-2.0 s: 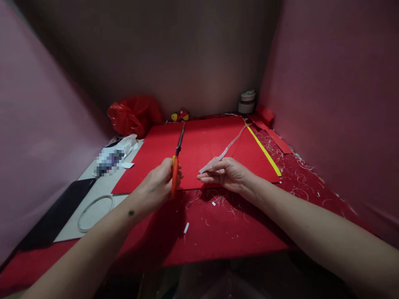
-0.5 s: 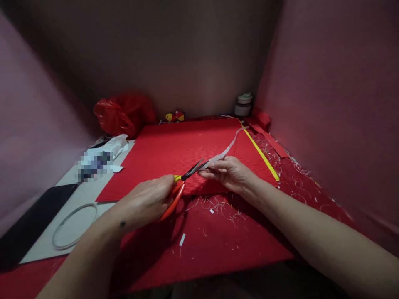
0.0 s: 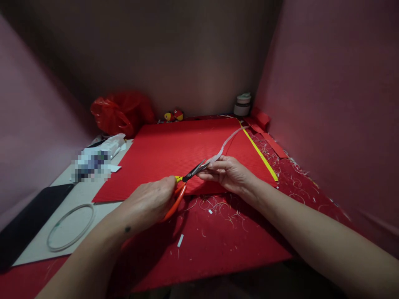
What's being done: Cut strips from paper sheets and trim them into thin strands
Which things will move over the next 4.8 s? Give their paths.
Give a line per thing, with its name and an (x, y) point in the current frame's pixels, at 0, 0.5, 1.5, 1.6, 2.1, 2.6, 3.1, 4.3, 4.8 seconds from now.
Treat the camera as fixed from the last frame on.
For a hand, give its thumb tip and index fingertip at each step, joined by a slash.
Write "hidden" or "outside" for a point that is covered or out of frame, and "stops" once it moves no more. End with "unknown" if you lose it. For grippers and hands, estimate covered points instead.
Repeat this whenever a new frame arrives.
orange-handled scissors: (181, 180) (181, 180) (182, 181) (180, 171) (178, 160) (180, 162) (181, 163) (183, 179) (184, 179)
white paper strip: (223, 149) (224, 151) (225, 152) (225, 152) (218, 155) (216, 156) (215, 156) (211, 157) (210, 158)
left hand: (180, 192)/(170, 198) (178, 194)/(170, 196) (177, 194)/(170, 197) (175, 186)/(172, 190) (193, 176)/(186, 172) (194, 179)/(188, 173) (193, 181)/(188, 174) (180, 190)/(172, 194) (182, 192)/(174, 193)
right hand: (209, 168)/(211, 167) (209, 168)/(210, 166) (208, 167)/(210, 167) (209, 168)/(209, 168) (203, 174)/(201, 174) (201, 173)/(201, 174) (206, 168)/(210, 167) (210, 160)/(214, 159) (209, 162)/(213, 160)

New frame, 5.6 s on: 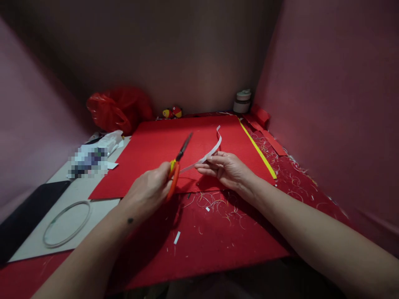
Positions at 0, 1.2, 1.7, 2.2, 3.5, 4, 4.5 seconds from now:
orange-handled scissors: (176, 163) (188, 160) (180, 158) (177, 160) (164, 159) (197, 159) (196, 160)
white paper strip: (204, 158) (202, 165) (193, 169) (193, 169) (200, 156) (204, 152) (194, 157)
left hand: (176, 178)/(173, 180) (199, 175)/(192, 170) (190, 177)/(185, 169) (187, 178)/(182, 171) (163, 173)/(158, 174) (199, 170)/(191, 174) (198, 172)/(190, 174)
right hand: (207, 160)/(209, 159) (198, 171)/(200, 168) (206, 158)/(207, 158) (209, 154)/(209, 154) (225, 140)/(226, 139) (222, 139)/(222, 139) (219, 140)/(221, 143)

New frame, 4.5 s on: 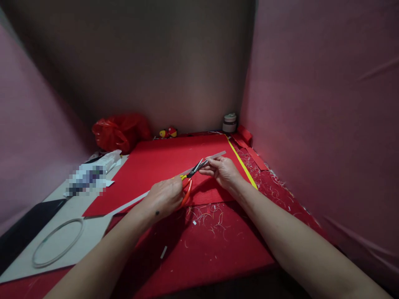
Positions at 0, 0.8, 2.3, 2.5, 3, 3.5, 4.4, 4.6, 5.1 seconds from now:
white paper strip: (184, 174) (183, 174) (184, 175) (183, 175) (176, 176) (175, 177) (171, 178) stops
left hand: (187, 188)/(181, 190) (184, 188)/(179, 187) (184, 190)/(179, 189) (180, 190)/(177, 190) (181, 189)/(177, 189) (178, 191)/(176, 190) (180, 193)/(179, 187) stops
right hand: (206, 159)/(208, 161) (205, 165)/(209, 162) (201, 169)/(205, 162) (201, 168)/(204, 163) (206, 161)/(208, 161) (203, 161)/(205, 163) (201, 164)/(204, 164) (201, 163)/(203, 164) (205, 162)/(207, 163)

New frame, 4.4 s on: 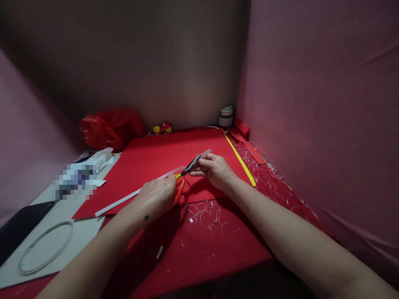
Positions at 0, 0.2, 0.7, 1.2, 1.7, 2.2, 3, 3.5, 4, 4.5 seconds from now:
orange-handled scissors: (180, 176) (181, 176) (181, 177) (181, 177) (182, 176) (183, 176) (183, 177) (169, 161) (158, 156) hidden
white paper strip: (165, 175) (165, 176) (163, 176) (162, 176) (161, 176) (158, 177) (158, 177) (175, 167) (173, 168) (170, 173)
left hand: (175, 190)/(174, 185) (178, 190)/(173, 187) (177, 188)/(175, 190) (175, 189)/(174, 189) (178, 189)/(175, 189) (176, 188)/(175, 192) (179, 191)/(176, 191) (177, 175)/(174, 174) (170, 168)/(166, 164) unknown
right hand: (196, 160)/(199, 160) (196, 159)/(198, 160) (200, 158)/(203, 158) (199, 158)/(201, 159) (198, 160)/(198, 161) (201, 158)/(201, 159) (198, 158)/(200, 161) (202, 156)/(204, 157) (206, 156)/(208, 153) (212, 152)/(216, 149)

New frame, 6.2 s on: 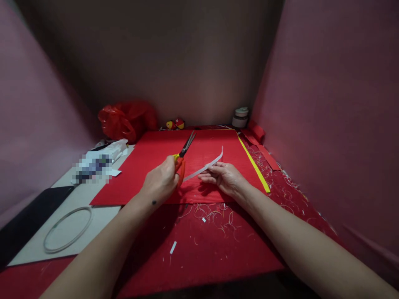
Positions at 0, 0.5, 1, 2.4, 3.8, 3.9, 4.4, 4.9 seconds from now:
orange-handled scissors: (180, 157) (188, 177) (190, 177) stops
white paper strip: (193, 175) (202, 169) (205, 168) (206, 168) (198, 171) (196, 172) (194, 171) (193, 171)
left hand: (178, 172)/(177, 170) (188, 187)/(179, 189) (184, 188)/(180, 187) (181, 189)/(179, 188) (185, 187)/(183, 186) (184, 187)/(183, 186) (184, 190)/(180, 188) (183, 191)/(184, 189)
right hand: (208, 168)/(208, 169) (209, 166)/(209, 165) (209, 167)/(210, 166) (210, 164)/(213, 164) (211, 165)/(213, 164) (213, 163)/(215, 162) (211, 164)/(213, 164) (209, 166)/(212, 166)

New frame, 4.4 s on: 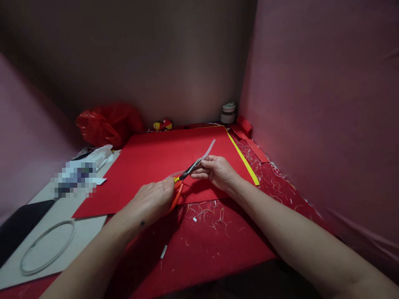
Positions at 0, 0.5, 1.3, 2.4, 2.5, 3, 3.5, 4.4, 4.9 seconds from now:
orange-handled scissors: (180, 179) (180, 180) (180, 181) (181, 180) (181, 180) (182, 180) (183, 180) (175, 165) (170, 156)
white paper strip: (182, 172) (180, 172) (178, 172) (176, 172) (176, 172) (175, 172) (173, 172) (189, 170) (182, 171)

